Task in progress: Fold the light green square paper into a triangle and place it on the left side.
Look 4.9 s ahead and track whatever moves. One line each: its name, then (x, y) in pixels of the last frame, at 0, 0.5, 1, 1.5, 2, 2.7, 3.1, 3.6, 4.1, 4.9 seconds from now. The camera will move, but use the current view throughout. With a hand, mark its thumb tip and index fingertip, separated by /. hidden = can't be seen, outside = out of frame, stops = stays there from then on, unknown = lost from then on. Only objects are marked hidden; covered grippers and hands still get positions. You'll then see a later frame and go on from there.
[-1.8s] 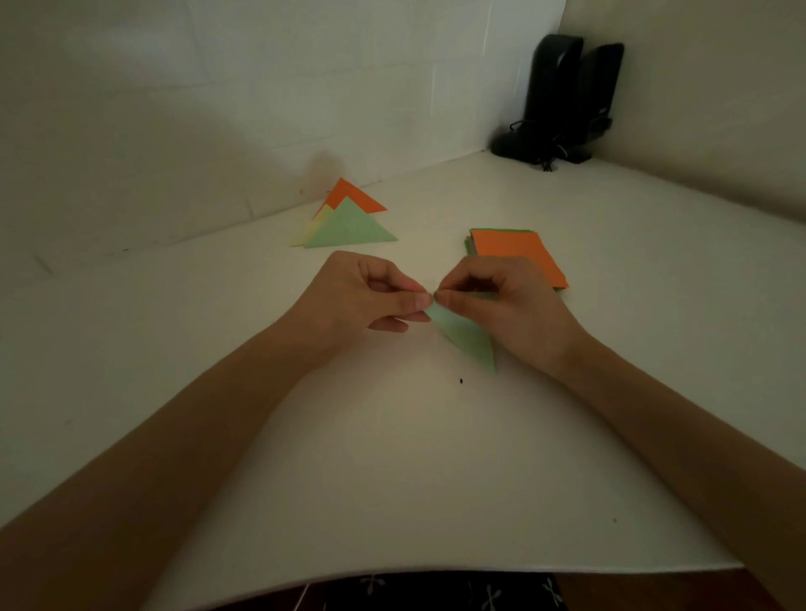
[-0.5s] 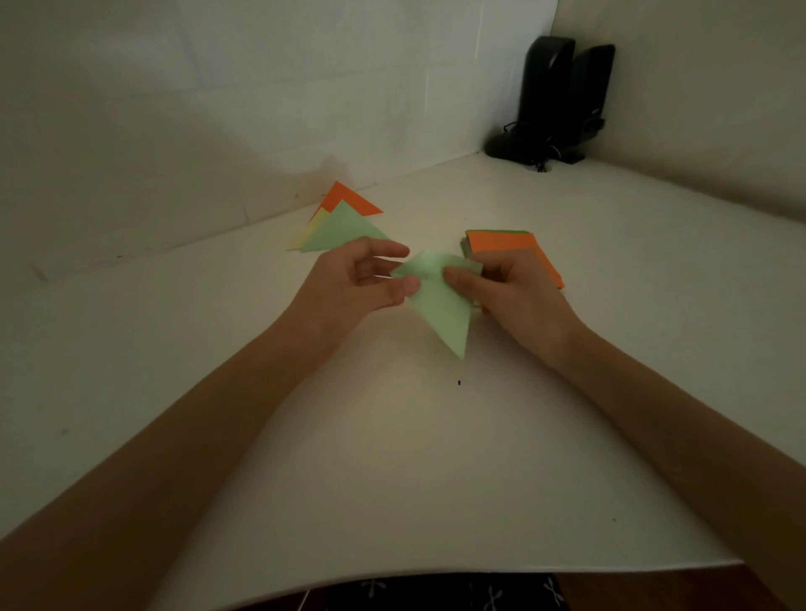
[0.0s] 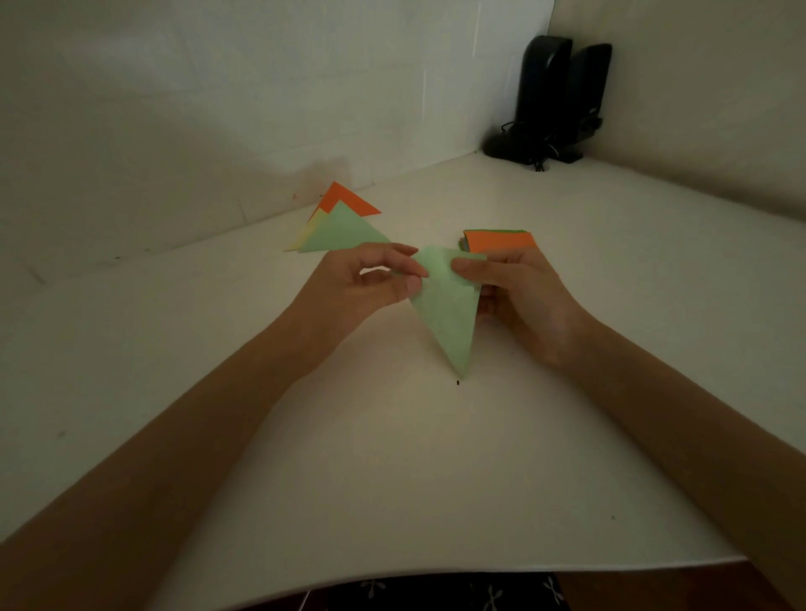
light green paper sheet: (448, 300) (437, 310) (423, 313) (430, 315) (444, 336) (445, 333) (444, 312) (419, 243) (446, 270) (449, 235)
left hand: (417, 286)/(425, 270) (403, 288)/(414, 268) (393, 286)/(397, 273) (403, 281)/(405, 277) (420, 304)/(426, 300) (414, 302)/(416, 291) (397, 290)/(409, 280) (383, 262)/(387, 252) (415, 274)/(420, 273) (409, 253)/(406, 266)
right hand: (451, 264)/(440, 276) (456, 262)/(449, 268) (448, 279)/(433, 265) (469, 283)/(432, 263) (430, 303)/(429, 312) (434, 293)/(431, 298) (455, 261)/(457, 264) (431, 288)/(422, 254) (457, 252)/(468, 255) (447, 250)/(444, 264)

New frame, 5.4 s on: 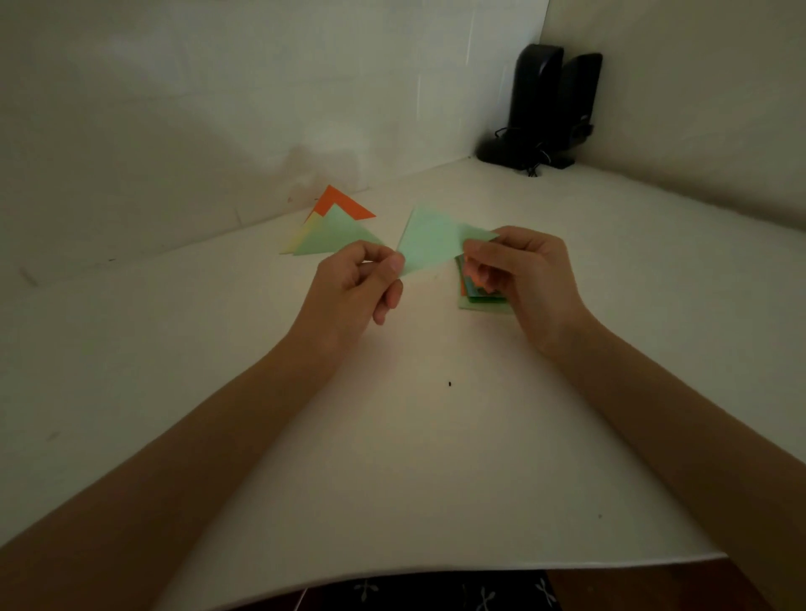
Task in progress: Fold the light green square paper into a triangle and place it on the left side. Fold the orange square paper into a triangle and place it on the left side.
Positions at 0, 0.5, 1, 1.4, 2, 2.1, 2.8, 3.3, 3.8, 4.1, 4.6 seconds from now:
light green paper sheet: (438, 237) (414, 302) (412, 309) (404, 310) (401, 308) (395, 302) (347, 229) stops
orange paper sheet: (513, 244) (513, 244) (513, 244) (513, 244) (513, 244) (513, 244) (504, 241) (364, 253) (378, 265) stops
left hand: (397, 254)/(398, 266) (384, 291)/(373, 303) (385, 308)/(358, 306) (371, 316)/(348, 309) (371, 348)/(366, 346) (374, 347)/(359, 347) (378, 281)/(373, 271) (371, 277)/(389, 276) (376, 260)/(398, 247) (390, 282)/(399, 255) (390, 273)/(397, 245)
right hand: (462, 247)/(466, 260) (436, 300)/(435, 287) (436, 305)/(460, 283) (442, 338)/(410, 326) (397, 270)/(430, 260) (404, 257)/(427, 242) (501, 276)/(489, 285) (384, 337)/(363, 289) (404, 281)/(428, 293) (402, 284)/(429, 278) (409, 274)/(423, 270)

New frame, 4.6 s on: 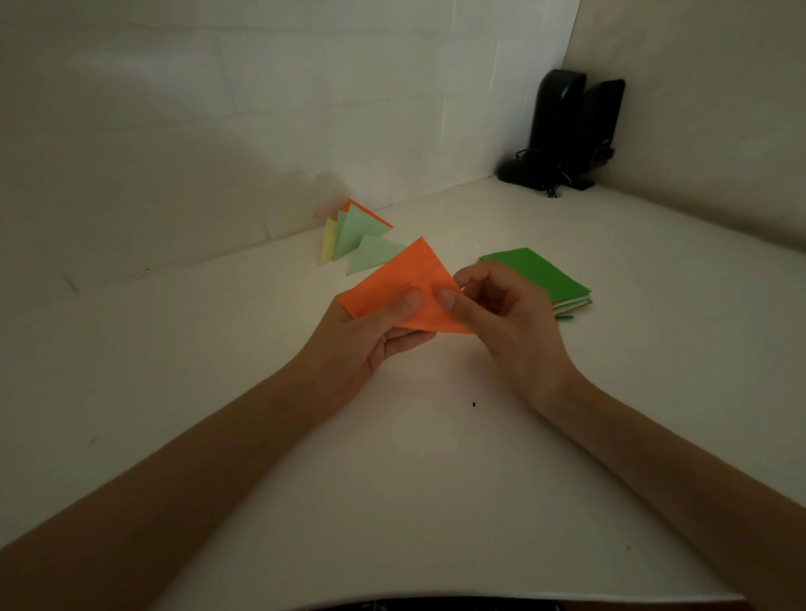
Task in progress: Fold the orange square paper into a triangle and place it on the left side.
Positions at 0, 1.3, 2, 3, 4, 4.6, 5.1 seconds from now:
orange paper sheet: (409, 287) (416, 327) (408, 324) (413, 259) (456, 309) (428, 304) (422, 309)
left hand: (418, 293)/(425, 266) (417, 296)/(425, 285) (405, 294)/(416, 283) (452, 303)/(457, 300) (412, 285)/(415, 284) (403, 290)/(408, 288) (397, 276)/(406, 298)
right hand: (436, 294)/(451, 291) (444, 302)/(442, 300) (460, 308)/(466, 314) (455, 282)/(453, 288) (446, 289)/(446, 301) (457, 286)/(441, 276) (444, 312)/(444, 316)

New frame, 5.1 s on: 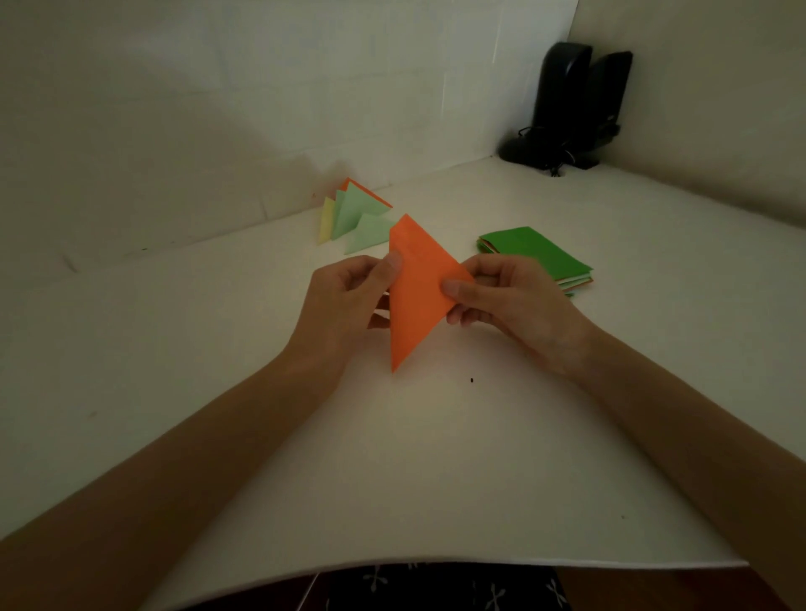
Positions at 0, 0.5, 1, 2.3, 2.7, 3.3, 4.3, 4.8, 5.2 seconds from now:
orange paper sheet: (419, 285) (408, 291) (400, 300) (420, 334) (432, 341) (426, 347) (437, 349) (425, 319) (450, 304)
left hand: (395, 252)/(404, 276) (396, 247)/(407, 255) (395, 246)/(407, 251) (416, 263)/(423, 285) (425, 260)/(425, 291) (427, 262)/(417, 301) (433, 273)/(434, 285) (400, 254)/(399, 266) (401, 277)/(402, 268)
right hand: (442, 289)/(442, 293) (430, 307)/(427, 306) (420, 309)/(425, 317) (446, 279)/(432, 271) (455, 271)/(436, 268) (431, 285)/(435, 291) (433, 282)/(435, 295) (425, 301)/(429, 289) (446, 287)/(449, 267)

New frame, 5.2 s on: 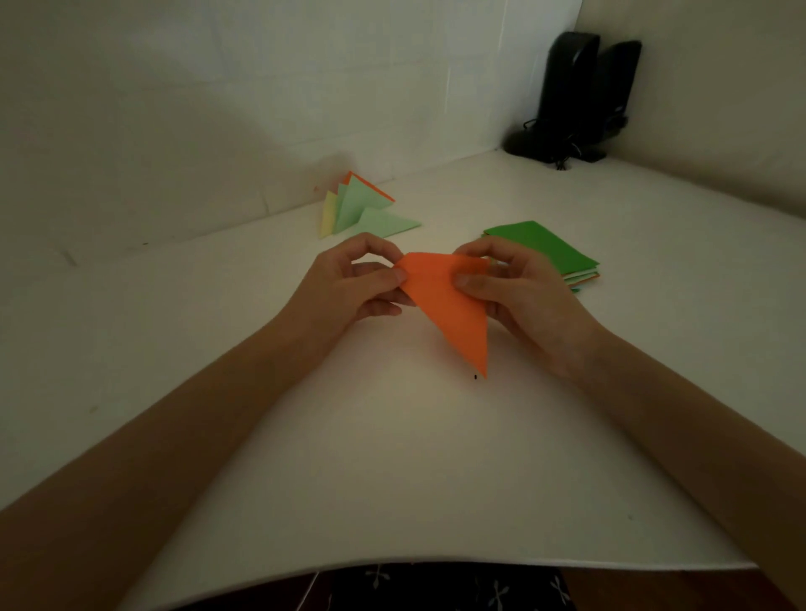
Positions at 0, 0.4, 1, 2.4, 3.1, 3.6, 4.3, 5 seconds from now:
orange paper sheet: (453, 299) (447, 304) (468, 326) (444, 316) (439, 316) (433, 309) (449, 336) (439, 251)
left hand: (404, 272)/(405, 263) (389, 266)/(400, 265) (423, 289)/(418, 283) (427, 273)/(418, 253) (422, 284)/(402, 272) (399, 277)/(403, 269) (423, 301)/(426, 296) (393, 269)/(413, 251)
right hand: (450, 282)/(453, 261) (461, 290)/(437, 277) (440, 291)/(441, 290) (444, 276)/(437, 273) (451, 269)/(449, 279) (453, 284)/(451, 266) (434, 292)/(430, 295) (448, 266)/(442, 272)

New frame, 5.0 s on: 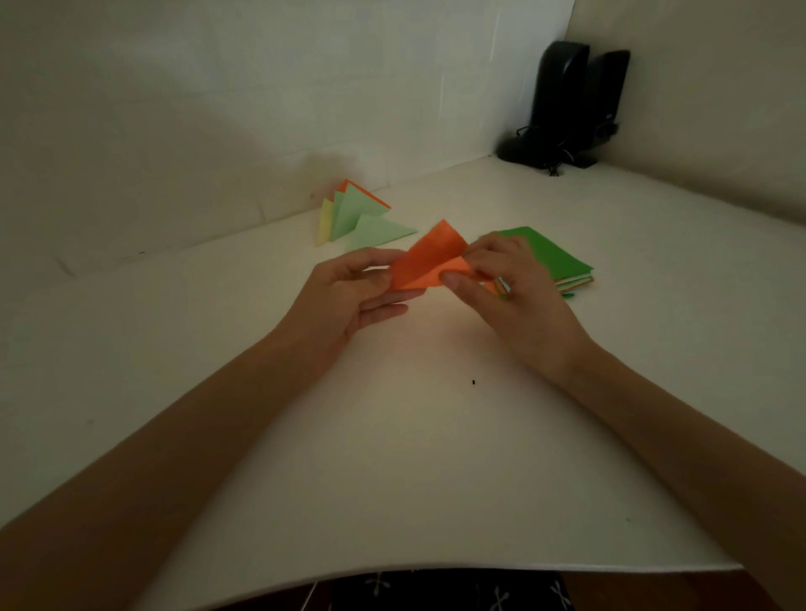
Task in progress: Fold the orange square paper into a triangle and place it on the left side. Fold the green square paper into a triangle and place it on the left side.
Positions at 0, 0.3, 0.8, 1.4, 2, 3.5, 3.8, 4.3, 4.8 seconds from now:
orange paper sheet: (436, 258) (445, 275) (443, 247) (428, 249) (362, 221) stops
bright green paper sheet: (545, 253) (545, 253) (545, 253) (545, 253) (495, 241) (437, 280) (462, 260) (465, 278) (469, 287)
left hand: (390, 276)/(410, 259) (416, 273)/(428, 276) (410, 265)/(412, 278) (396, 265)/(399, 282) (344, 229)/(303, 215) (411, 298)/(448, 267) (426, 280)/(435, 266) (413, 271)/(422, 257) (422, 280)/(429, 283)
right hand: (445, 273)/(439, 279) (452, 261)/(474, 269) (454, 251)/(460, 255) (469, 249)/(472, 266) (501, 265)/(503, 264) (438, 289)/(458, 249) (459, 268)/(454, 249) (466, 257)/(459, 250) (456, 268)/(459, 266)

